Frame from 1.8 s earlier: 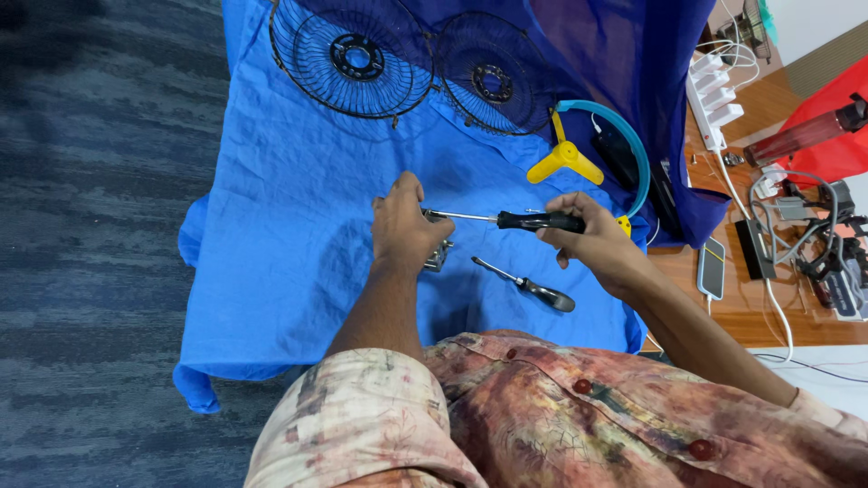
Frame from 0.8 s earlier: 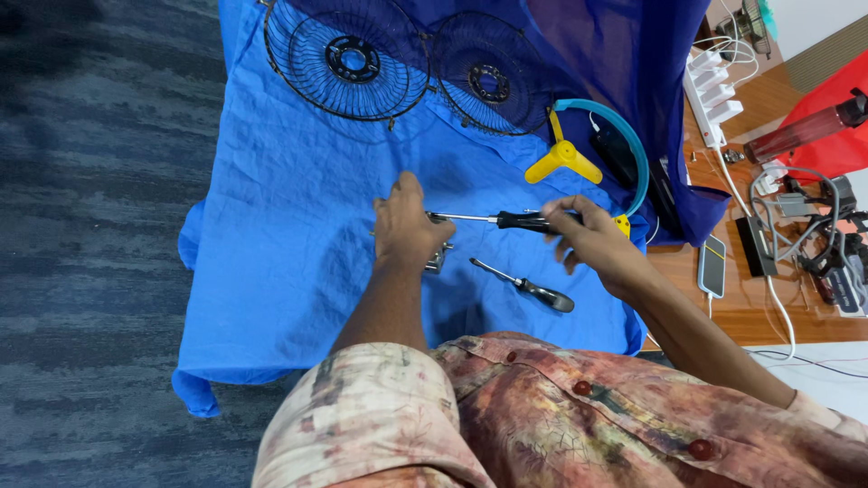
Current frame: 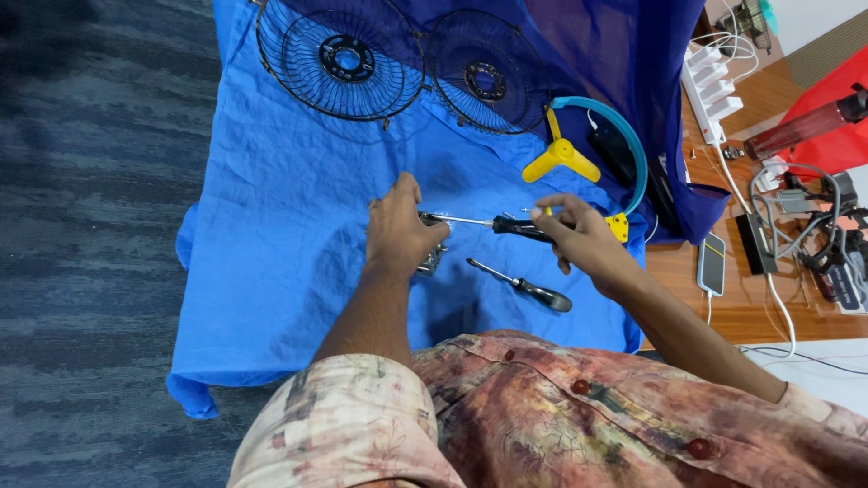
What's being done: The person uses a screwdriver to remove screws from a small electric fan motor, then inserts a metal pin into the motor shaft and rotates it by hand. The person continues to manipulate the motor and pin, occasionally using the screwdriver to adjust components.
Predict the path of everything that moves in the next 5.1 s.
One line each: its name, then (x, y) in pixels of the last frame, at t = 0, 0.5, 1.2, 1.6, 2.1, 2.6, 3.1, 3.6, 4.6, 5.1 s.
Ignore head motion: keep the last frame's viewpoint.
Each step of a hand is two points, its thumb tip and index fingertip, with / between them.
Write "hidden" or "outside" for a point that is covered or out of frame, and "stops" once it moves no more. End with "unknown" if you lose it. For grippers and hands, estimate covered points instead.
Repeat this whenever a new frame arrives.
small metal fan motor: (426, 249) (424, 249) (424, 250) (425, 250) (424, 249) (420, 259) (422, 265) (426, 239) (415, 238) (408, 248)
long black-handled screwdriver: (503, 225) (501, 215) (501, 228) (501, 229) (502, 245) (490, 244) (491, 254) (519, 246) (500, 246) (493, 248)
left hand: (444, 228)/(416, 199) (439, 225)/(415, 200) (442, 230)/(416, 201) (442, 228)/(417, 206) (441, 236)/(423, 213) (438, 236)/(405, 213) (437, 242)/(412, 212) (431, 249)/(436, 212) (437, 258)/(391, 215) (429, 277)/(376, 210)
right hand: (536, 218)/(538, 214) (535, 218)/(545, 205) (546, 204)/(536, 234) (533, 210)/(538, 254) (515, 243)/(524, 264) (502, 239)/(500, 246) (499, 253)/(496, 261) (529, 244)/(520, 253) (503, 258)/(503, 245) (501, 260)/(501, 241)

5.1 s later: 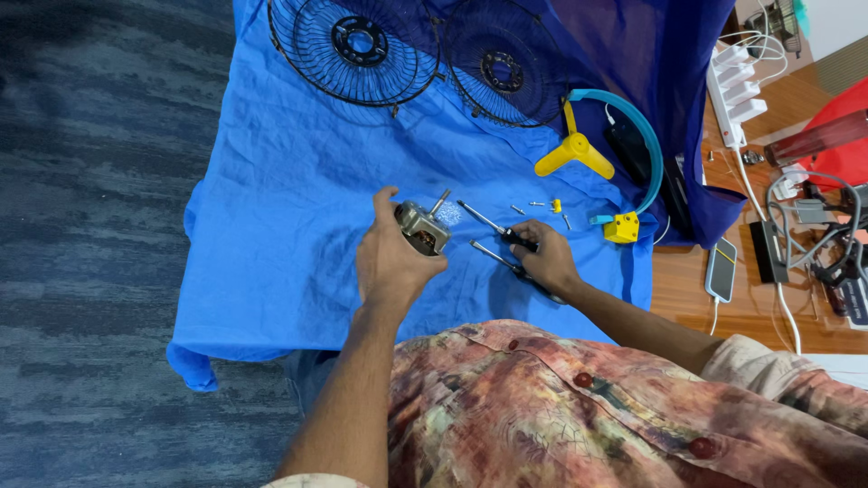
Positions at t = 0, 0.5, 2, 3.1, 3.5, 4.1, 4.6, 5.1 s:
small metal fan motor: (422, 229) (440, 240) (576, 232) (443, 212) (457, 203) (476, 201) stops
long black-handled screwdriver: (507, 235) (522, 207) stops
small metal screw pin: (518, 209) (539, 210) (629, 185) (550, 237) (549, 220) (553, 221) (554, 230) (558, 231)
left hand: (441, 259)/(393, 189) (467, 262)/(412, 192) (482, 143)/(532, 159) (465, 209)/(407, 195) (474, 211)/(422, 186) (542, 239)/(533, 223) (526, 244)/(528, 240) (533, 243)/(526, 240)
right hand: (513, 250)/(514, 231) (526, 212)/(527, 200) (632, 182)/(618, 168) (548, 235)/(536, 234) (548, 224)/(537, 224) (546, 223)/(537, 225) (542, 232)/(528, 254) (548, 237)/(532, 242)

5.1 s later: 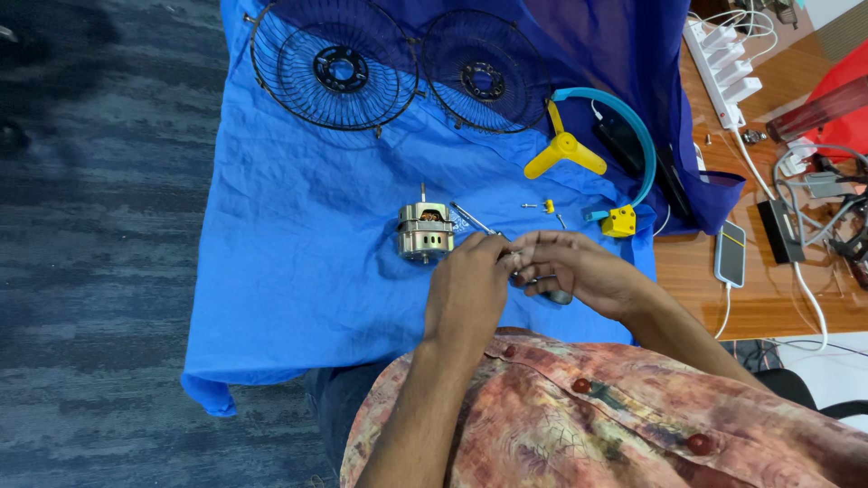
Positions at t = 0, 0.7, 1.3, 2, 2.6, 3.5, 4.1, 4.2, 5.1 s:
small metal screw pin: (514, 253) (534, 238) (544, 235) (547, 222) (540, 216) (552, 220) stops
left hand: (512, 257)/(506, 254) (530, 244)/(525, 234) (545, 240)/(540, 230) (543, 230)/(543, 215) (538, 225)/(536, 211) (550, 227)/(546, 214) (546, 234)/(537, 221) stops
right hand: (530, 248)/(516, 254) (552, 220)/(538, 255) (560, 230)/(546, 236) (569, 216)/(551, 215) (559, 215)/(547, 215) (573, 203)/(552, 221) (559, 208)/(550, 239) (558, 217)/(551, 241) (567, 213)/(545, 230)

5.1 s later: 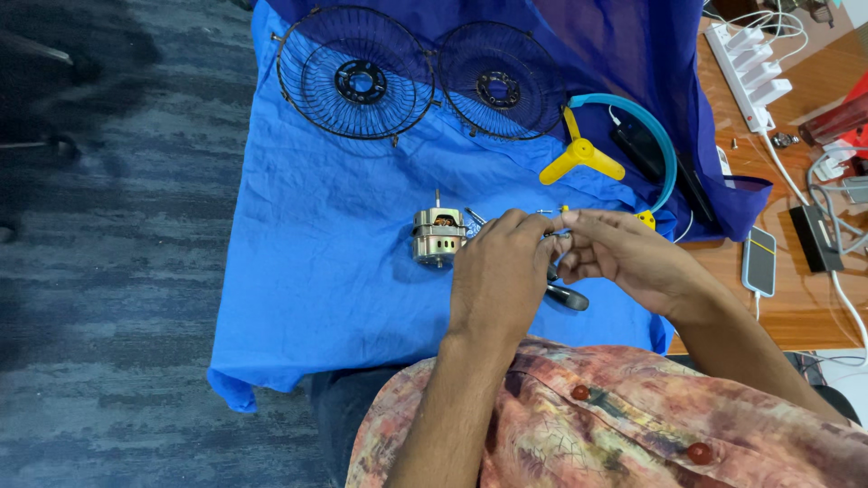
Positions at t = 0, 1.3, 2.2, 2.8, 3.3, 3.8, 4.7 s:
small metal screw pin: (556, 232) (548, 234) (546, 243) (545, 252) (545, 250) (551, 248) (548, 255)
left hand: (551, 242)/(548, 229) (547, 241)/(542, 233) (545, 250)/(537, 243) (540, 256)/(537, 247) (540, 256)/(530, 252) (542, 256)/(536, 250) (541, 264)/(535, 258)
right hand: (575, 220)/(553, 237) (563, 231)/(554, 250) (558, 244)/(551, 259) (555, 258)/(552, 271) (555, 242)/(550, 275) (562, 239)/(551, 260) (553, 247)/(550, 277)

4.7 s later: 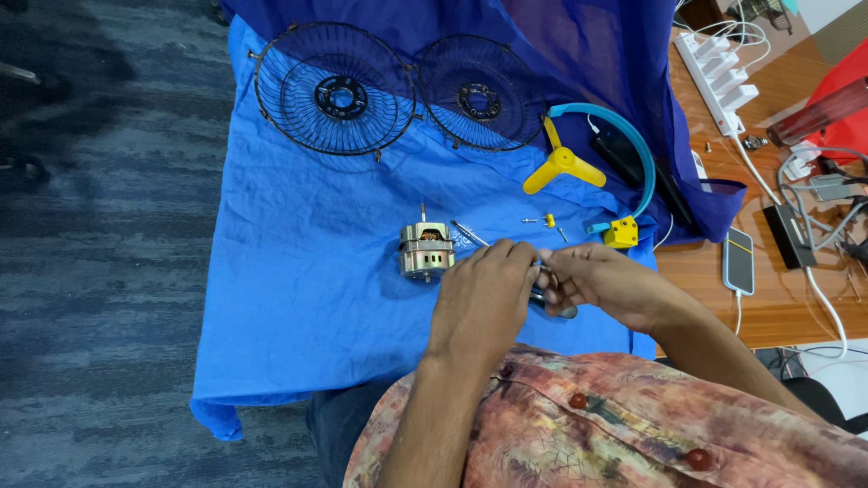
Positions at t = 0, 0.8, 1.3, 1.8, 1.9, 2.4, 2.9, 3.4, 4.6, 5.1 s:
small metal screw pin: (540, 263) (540, 266) (539, 263) (538, 262) (539, 263) (542, 259) (542, 257) (547, 250) (505, 263) (492, 268)
left hand: (533, 272)/(527, 266) (535, 273)/(529, 265) (537, 274)/(529, 265) (533, 271)/(527, 254) (534, 269)/(527, 255) (536, 266)/(528, 251) (538, 265)/(531, 251) (524, 256)/(514, 248) (502, 267)/(499, 260) (456, 241)/(405, 226)
right hand: (544, 254)/(543, 284) (554, 254)/(548, 270) (553, 257)/(546, 273) (551, 254)/(543, 278) (553, 256)/(546, 277) (554, 250)/(543, 270) (552, 247)/(540, 273) (560, 246)/(550, 257) (513, 266)/(511, 276) (495, 270)/(493, 273)

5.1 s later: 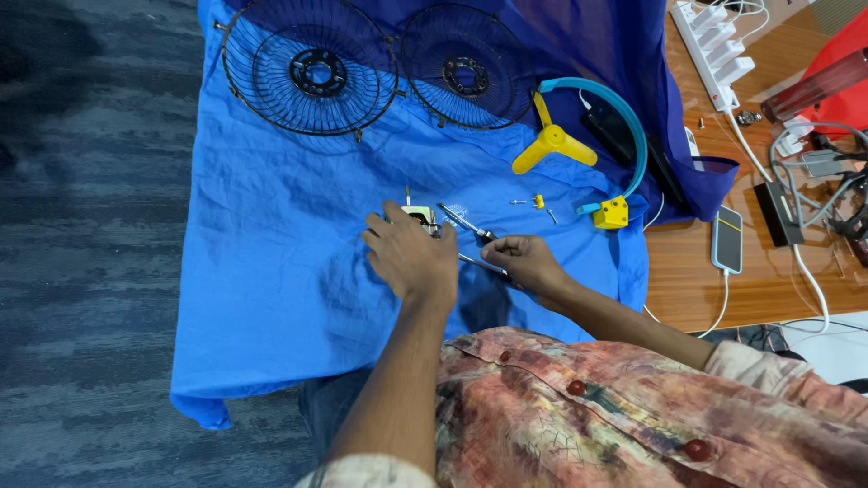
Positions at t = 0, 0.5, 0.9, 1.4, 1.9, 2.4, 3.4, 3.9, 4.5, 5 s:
small metal fan motor: (415, 228) (417, 237) (423, 228) (496, 219) (523, 225) (531, 230) (528, 240) (549, 231) (546, 225) (554, 219)
small metal screw pin: (483, 253) (466, 253) (504, 232) (562, 195) (552, 203) (565, 204) (567, 218) hidden hidden hidden
left hand: (446, 227)/(391, 212) (450, 260)/(396, 218) (435, 222)/(419, 210) (453, 176)/(494, 182) (496, 176)/(520, 182) (518, 175)/(529, 185) (518, 186)/(537, 187) (521, 176)/(555, 195) (555, 228)/(491, 200) (540, 223)/(530, 219)
right hand: (486, 255)/(483, 258) (471, 250)/(469, 244) (520, 231)/(509, 224) (574, 213)/(586, 210) (558, 223)/(571, 215) (575, 216)/(584, 215) (581, 225)/(572, 186) (555, 271)/(557, 177) (543, 268)/(562, 182) (535, 249)/(569, 174)

